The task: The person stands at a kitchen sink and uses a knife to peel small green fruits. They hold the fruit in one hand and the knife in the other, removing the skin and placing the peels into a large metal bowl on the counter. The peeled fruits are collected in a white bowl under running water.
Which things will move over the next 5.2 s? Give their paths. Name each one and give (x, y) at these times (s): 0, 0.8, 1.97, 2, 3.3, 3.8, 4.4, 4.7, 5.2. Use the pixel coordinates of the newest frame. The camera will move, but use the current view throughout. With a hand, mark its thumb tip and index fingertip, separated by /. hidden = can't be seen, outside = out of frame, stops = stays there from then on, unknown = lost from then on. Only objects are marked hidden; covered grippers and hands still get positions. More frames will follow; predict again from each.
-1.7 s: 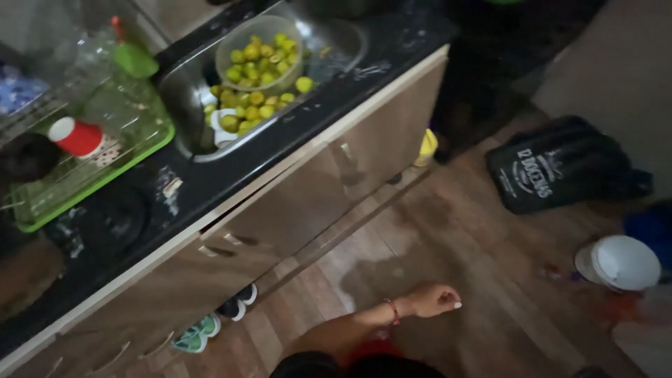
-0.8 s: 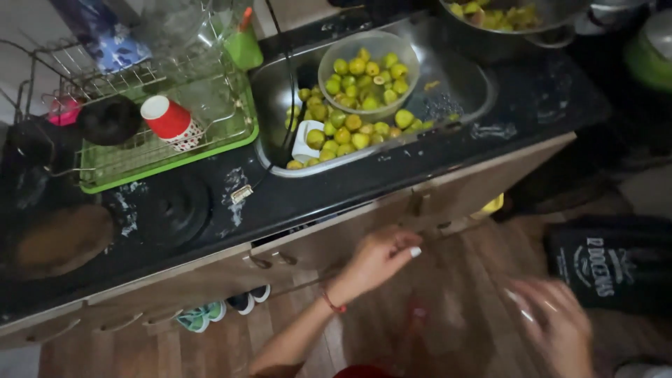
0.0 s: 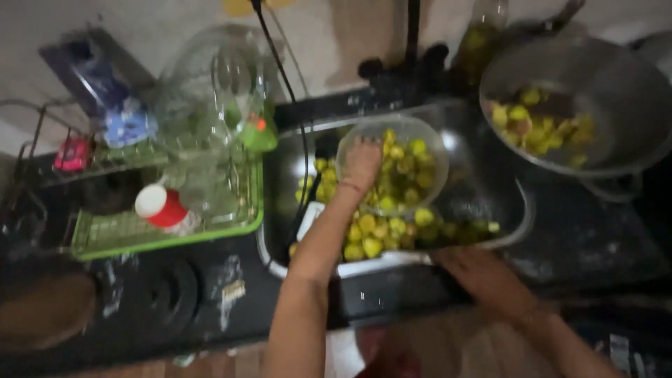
small kitchen knife: hidden (422, 73) (379, 111) (379, 111) (364, 134) (446, 122) (554, 103) (584, 102) (574, 107)
small yellow-green fig: hidden (382, 125) (368, 126) (369, 125) (371, 126) (424, 122) (556, 82) (569, 78) hidden
left hand: (379, 154)/(378, 148) (381, 131)/(377, 111) (366, 130)/(363, 112) (367, 130)/(364, 111) (376, 129)/(363, 128) (425, 129)/(412, 114) (560, 77)/(533, 74) (579, 71)/(571, 65) (407, 154)/(405, 154)
right hand: (463, 283)/(434, 258) (416, 78)/(424, 66) (372, 129)/(387, 136) (372, 129)/(387, 137) (375, 147)/(387, 156) (437, 135)/(447, 150) (556, 83)/(538, 123) (593, 66)/(580, 111) (598, 82)/(568, 139)

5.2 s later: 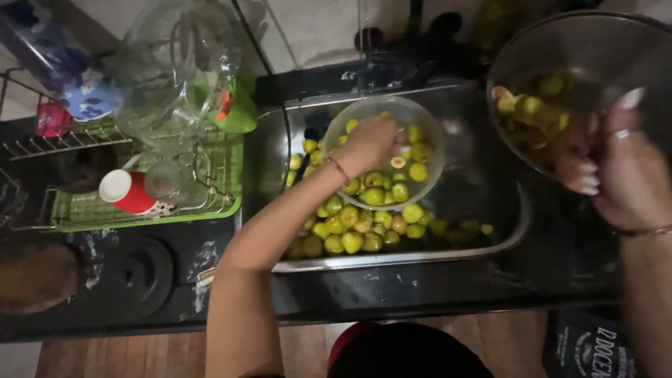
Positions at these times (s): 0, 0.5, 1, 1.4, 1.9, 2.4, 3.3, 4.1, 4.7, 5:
small kitchen knife: (598, 118) (455, 156) (460, 164) (401, 133) (386, 121) (381, 127) (391, 118) (361, 121) (402, 169) (448, 123)
small green fig: hidden hidden hidden (373, 134) (361, 136) (367, 137) (361, 126) (366, 121) (357, 118) (419, 123)
left hand: (403, 146)/(402, 144) (373, 142)/(378, 131) (363, 157)/(366, 134) (365, 137)/(369, 122) (368, 145)/(360, 121) (375, 152)/(368, 120) (371, 140)/(358, 116) (376, 132)/(365, 123) (366, 125)/(355, 113) (421, 129)/(418, 107)
right hand: (633, 93)/(586, 154) (464, 149)/(469, 191) (462, 167)/(468, 199) (388, 147)/(403, 153) (381, 137)/(392, 143) (375, 143)/(394, 149) (373, 149)/(397, 143) (375, 131)/(389, 135) (398, 186)/(420, 187) (434, 149)/(453, 154)

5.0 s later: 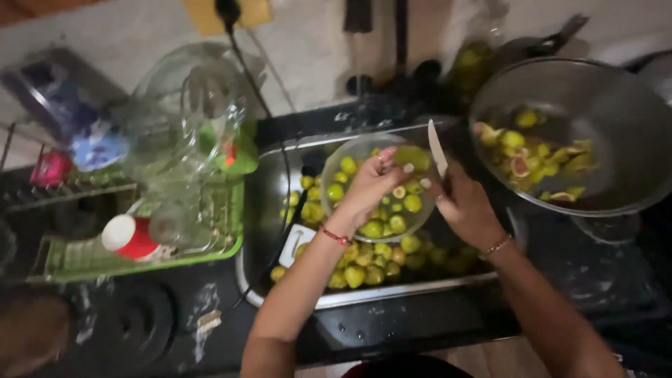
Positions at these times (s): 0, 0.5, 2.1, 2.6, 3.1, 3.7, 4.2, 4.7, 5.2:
small kitchen knife: (439, 160) (544, 106) hidden hidden (400, 152) (374, 154) (430, 178) (406, 148) (450, 131)
small green fig: (412, 161) (525, 123) hidden hidden hidden hidden hidden hidden hidden
small green fig: hidden hidden hidden hidden (376, 157) (371, 160) (382, 154) (398, 163) (455, 139)
left hand: (415, 166)/(410, 146) (520, 117)/(523, 108) (537, 140)/(513, 146) (396, 229)/(371, 225) (372, 149)/(372, 146) (365, 162)/(363, 148) (382, 158)/(373, 147) (393, 176)/(391, 149) (449, 151)/(446, 123)
right hand: (428, 183)/(445, 187) (514, 128)/(529, 141) (602, 115)/(594, 137) (484, 197)/(486, 197) (399, 177)/(411, 174) (374, 160)/(388, 172) (432, 198)/(445, 197) (384, 158)/(403, 159) (450, 147)/(446, 158)

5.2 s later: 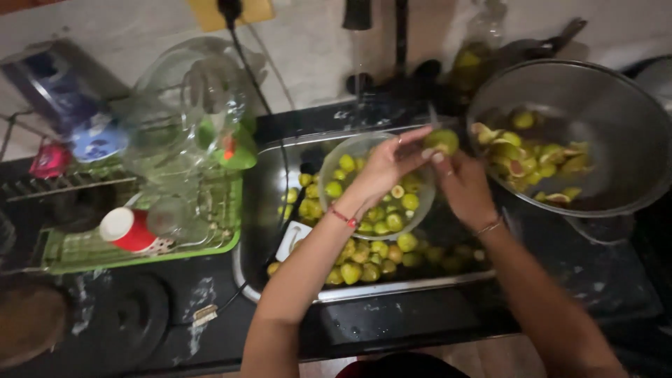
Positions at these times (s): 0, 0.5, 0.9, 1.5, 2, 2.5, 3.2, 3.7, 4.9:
small kitchen knife: (437, 134) (566, 126) (558, 109) hidden hidden (379, 145) (361, 154) hidden (607, 121)
small green fig: (441, 143) (529, 113) (551, 123) hidden hidden hidden hidden hidden hidden
small yellowish fig: hidden hidden hidden hidden (394, 209) (361, 160) (366, 161) (371, 152) (561, 107)
left hand: (434, 154)/(432, 127) (531, 117)/(525, 92) (558, 136)/(546, 107) (459, 157)/(462, 158) (395, 220)/(406, 206) (354, 158)/(355, 147) (362, 166)/(358, 156) (357, 146)/(366, 154) (563, 112)/(558, 97)
right hand: (436, 150)/(433, 162) (581, 104)/(560, 150) (532, 146)/(575, 132) (581, 105)/(593, 147) (558, 81)/(557, 93) (369, 170)/(391, 165) (367, 171)/(386, 167) (375, 168)/(390, 180) (590, 141)/(616, 147)

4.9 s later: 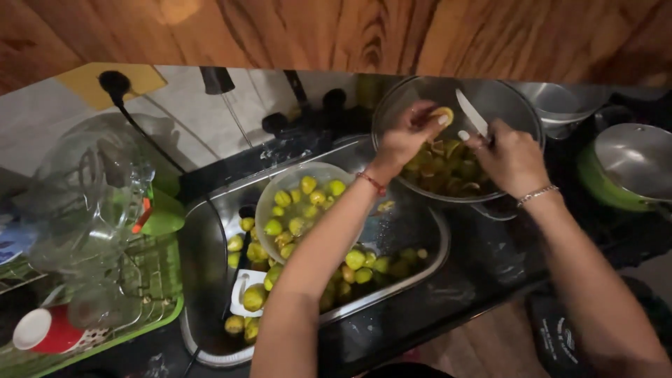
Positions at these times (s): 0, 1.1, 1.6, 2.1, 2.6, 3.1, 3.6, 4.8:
small kitchen knife: (478, 121) (471, 129) (417, 153) (367, 176) (320, 196) (300, 188) (296, 191) (281, 203)
small yellowish fig: (442, 116) (423, 127) hidden hidden hidden hidden hidden hidden
left hand: (444, 120)/(438, 107) (434, 131)/(427, 107) (290, 217)/(283, 220) (276, 215)/(280, 215) (289, 213)/(279, 188) (275, 203)/(283, 196) (279, 203)/(282, 201) (288, 205)/(268, 186)
right hand: (470, 140)/(491, 140) (490, 146)/(488, 140) (434, 154)/(437, 156) (431, 157)/(436, 158) (323, 207)/(333, 205) (295, 208)/(312, 204) (296, 196)/(307, 207) (292, 210)/(307, 208)

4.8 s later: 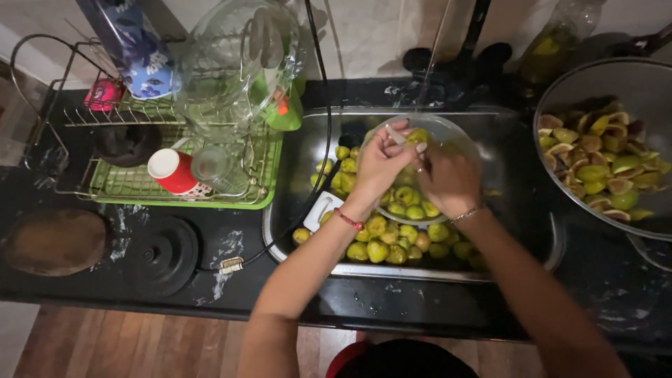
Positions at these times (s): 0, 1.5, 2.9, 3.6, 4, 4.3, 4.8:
small kitchen knife: (404, 144) (444, 162) (602, 118) (671, 119) hidden hidden hidden
small green fig: (416, 139) (407, 144) (592, 126) (650, 133) hidden hidden hidden
left hand: (421, 148)/(404, 121) (410, 149)/(407, 132) (580, 123)/(591, 111) (625, 129)/(637, 127) (625, 93)/(654, 87) (538, 159)/(524, 158) (397, 229)/(376, 205)
right hand: (415, 156)/(427, 160) (436, 176)/(453, 187) (604, 149)/(589, 131) (642, 140)/(643, 150) outside/(660, 152) unknown

